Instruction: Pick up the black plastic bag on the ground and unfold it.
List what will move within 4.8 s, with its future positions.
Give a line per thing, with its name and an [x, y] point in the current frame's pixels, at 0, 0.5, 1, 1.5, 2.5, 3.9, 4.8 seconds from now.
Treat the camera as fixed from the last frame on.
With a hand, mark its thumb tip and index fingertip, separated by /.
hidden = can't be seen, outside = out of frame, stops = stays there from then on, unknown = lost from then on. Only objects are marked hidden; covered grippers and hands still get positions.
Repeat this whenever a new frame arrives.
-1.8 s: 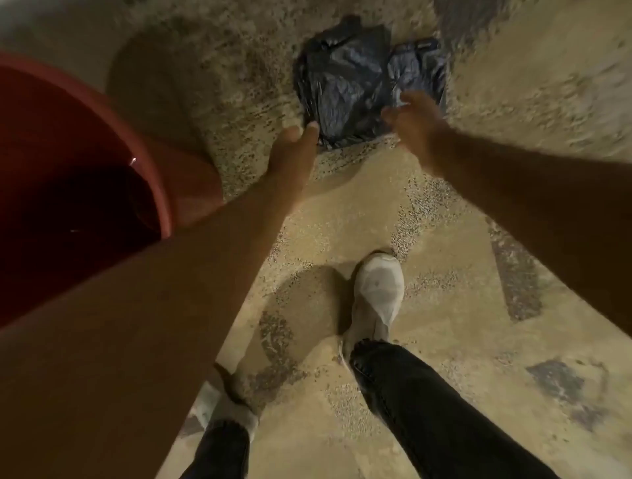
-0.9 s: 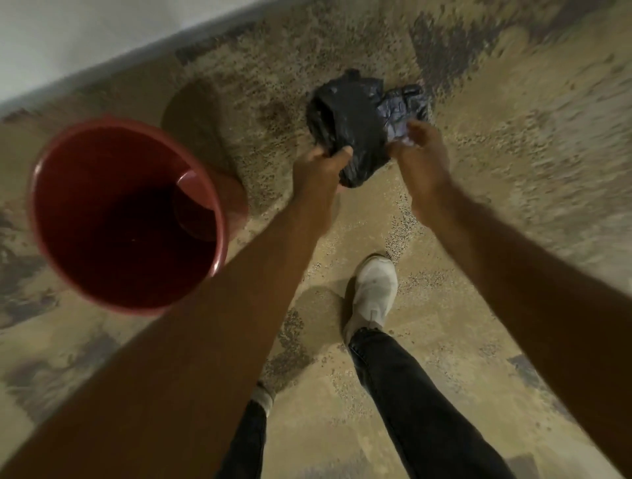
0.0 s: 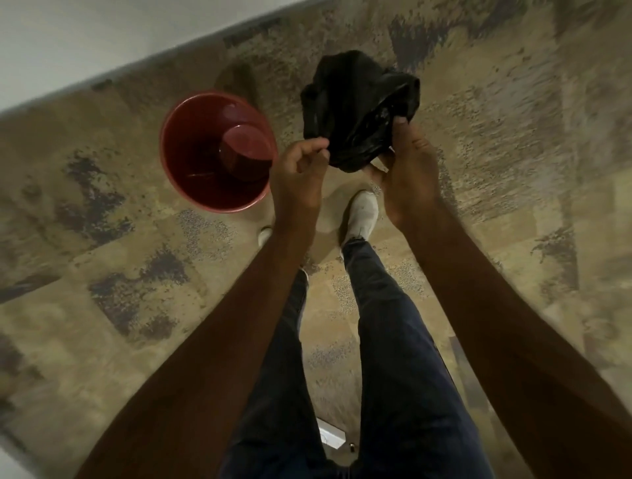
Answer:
black plastic bag: [357, 109] [256, 194] [213, 241] [202, 268] [265, 239] [271, 213] [277, 188]
left hand: [323, 159]/[324, 148] [259, 213]/[261, 205] [164, 215]/[192, 220] [118, 201]/[133, 184] [229, 179]/[234, 172] [150, 25]/[149, 78] [227, 117]/[231, 187]
right hand: [394, 122]/[374, 118] [290, 185]/[278, 174] [279, 221]/[271, 213] [325, 214]/[306, 199] [336, 194]/[321, 208] [411, 127]/[412, 140] [257, 218]/[289, 203]

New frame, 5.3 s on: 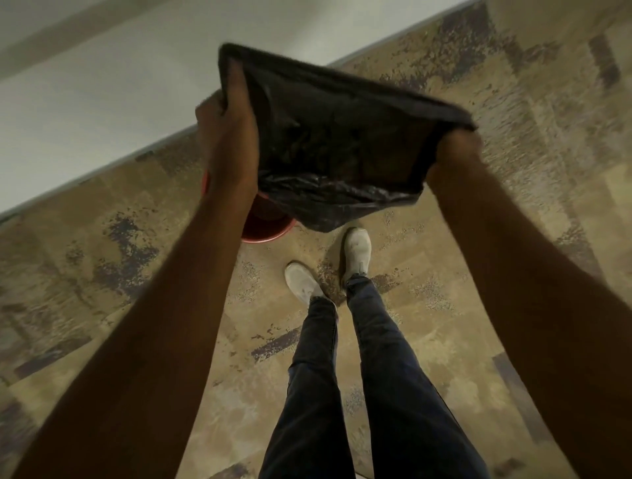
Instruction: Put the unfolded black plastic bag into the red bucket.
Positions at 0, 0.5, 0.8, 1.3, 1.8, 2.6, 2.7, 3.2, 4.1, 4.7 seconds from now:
black plastic bag: [352, 127] [358, 95] [343, 256] [310, 267] [253, 207] [249, 203] [249, 203] [248, 193] [256, 197] [270, 198]

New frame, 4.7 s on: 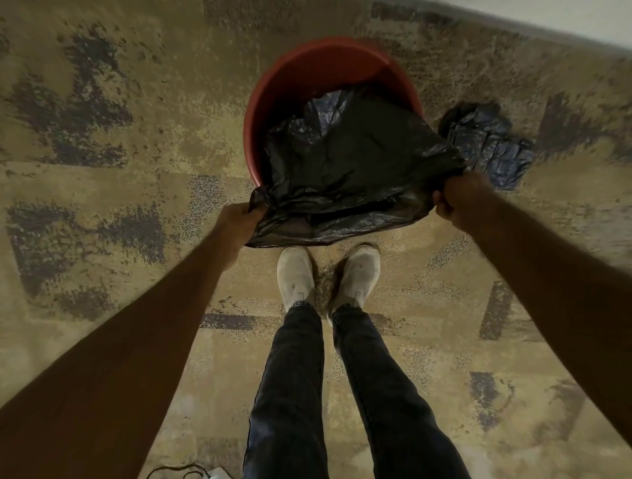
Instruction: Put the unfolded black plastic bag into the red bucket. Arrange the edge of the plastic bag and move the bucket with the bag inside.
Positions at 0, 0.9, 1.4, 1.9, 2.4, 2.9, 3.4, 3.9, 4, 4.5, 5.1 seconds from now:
black plastic bag: [351, 168] [340, 158] [330, 145] [332, 133] [332, 139] [333, 141] [331, 143] [328, 140] [328, 138] [325, 132] [322, 135]
red plastic bucket: [334, 128] [334, 128] [334, 128] [334, 128] [334, 128] [334, 128] [334, 128] [334, 128] [334, 128] [334, 128] [322, 137]
left hand: [267, 203]/[270, 214] [243, 180]/[247, 178] [241, 90]/[241, 102] [260, 59]/[252, 82] [274, 86]/[266, 76] [260, 77]/[268, 77] [247, 82]/[261, 87] [230, 123]/[242, 116] [209, 114]/[213, 103] [274, 133]/[253, 88] [277, 177]/[234, 162]
right hand: [447, 178]/[439, 178] [428, 152]/[424, 141] [421, 79]/[423, 70] [406, 43]/[412, 59] [388, 22]/[386, 56] [389, 21]/[389, 55] [379, 66]/[376, 76] [412, 124]/[405, 126] [428, 123]/[423, 124] [383, 145]/[417, 108] [314, 192]/[314, 169]

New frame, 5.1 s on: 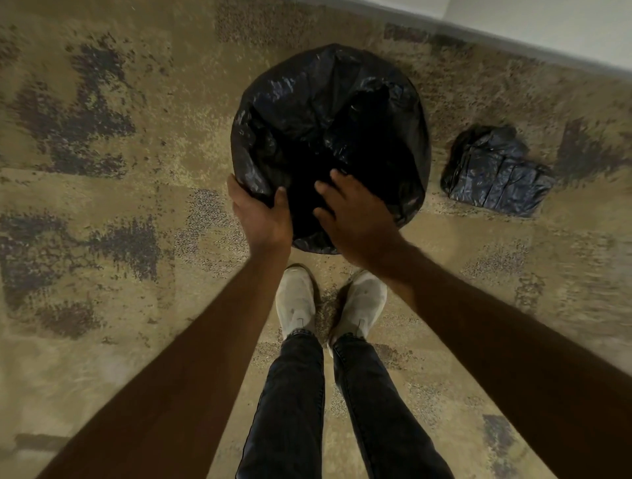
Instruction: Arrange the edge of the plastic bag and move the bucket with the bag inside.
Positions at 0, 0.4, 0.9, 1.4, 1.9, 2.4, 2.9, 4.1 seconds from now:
black plastic bag: [331, 150] [333, 147] [323, 151] [102, 138] outside outside outside outside
red plastic bucket: [331, 150] [333, 147] [319, 149] [42, 136] outside outside outside outside
left hand: [280, 193]/[234, 175] [271, 210]/[249, 182] [249, 253]/[229, 210] [41, 271]/[26, 219] outside outside outside outside
right hand: [319, 210]/[320, 186] [351, 218]/[355, 189] [388, 247]/[407, 233] [211, 275]/[245, 232] outside outside outside outside

